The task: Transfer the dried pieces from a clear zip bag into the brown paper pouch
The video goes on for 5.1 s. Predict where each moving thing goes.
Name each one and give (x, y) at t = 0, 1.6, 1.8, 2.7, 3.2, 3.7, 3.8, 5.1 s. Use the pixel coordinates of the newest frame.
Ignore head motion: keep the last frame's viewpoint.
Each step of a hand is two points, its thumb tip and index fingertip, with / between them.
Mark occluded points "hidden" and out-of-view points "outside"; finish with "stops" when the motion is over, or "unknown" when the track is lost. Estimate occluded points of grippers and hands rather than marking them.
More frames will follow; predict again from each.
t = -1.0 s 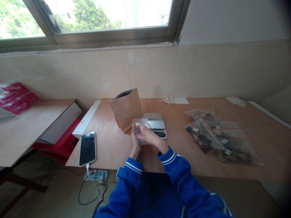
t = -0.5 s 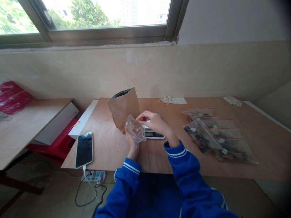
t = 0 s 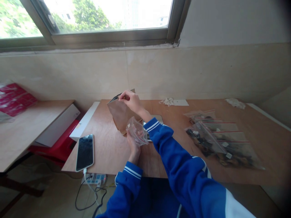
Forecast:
nearly empty clear zip bag: (137, 132) (137, 140) (139, 141) (133, 140) (133, 140) (150, 138) (155, 139) (143, 149)
left hand: (128, 130)/(134, 127) (127, 130)/(132, 130) (130, 129)/(132, 131) (130, 143)/(129, 143) (127, 142)/(123, 141) (142, 143)/(142, 141) (146, 144)/(147, 142) (134, 144)/(130, 139)
right hand: (120, 98)/(120, 99) (141, 141)/(142, 143) (144, 142)/(145, 144) (160, 141)/(156, 142) (166, 145)/(162, 147) (155, 146)/(153, 142) (161, 144)/(159, 142) (167, 145)/(164, 141)

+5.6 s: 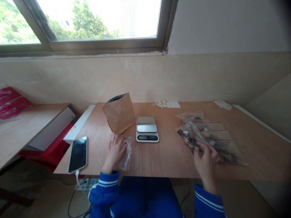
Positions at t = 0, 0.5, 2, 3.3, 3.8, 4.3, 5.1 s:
nearly empty clear zip bag: (125, 153) (127, 144) (115, 146) stops
clear zip bag of dark dried pieces: (194, 138) (192, 138) (132, 129) (122, 131) (124, 133) (123, 131) (126, 128)
left hand: (123, 145)/(123, 138) (127, 136)/(124, 128) (136, 129)/(138, 134) unknown
right hand: (197, 148)/(196, 144) (198, 146)/(201, 140) (137, 130)/(136, 132) (122, 132)/(120, 127) (121, 137)/(121, 132) (120, 133)/(119, 130) (126, 107)/(125, 108)

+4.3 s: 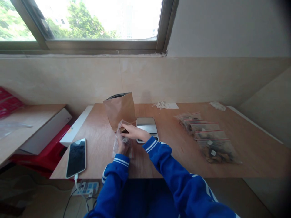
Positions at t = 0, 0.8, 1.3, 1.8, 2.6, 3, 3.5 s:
brown paper pouch: (121, 109) (121, 109) (121, 109) (121, 109) (117, 112) (118, 115) (120, 117)
pinch of dark dried pieces: hidden (126, 113) (114, 93) (114, 91) (114, 99) (116, 104) (120, 110)
right hand: (120, 135)/(119, 131) (127, 108)/(126, 109) (119, 94)/(111, 92) (118, 90)/(112, 88) (117, 99)/(110, 96) (116, 104)/(111, 102) (117, 108)/(115, 108)

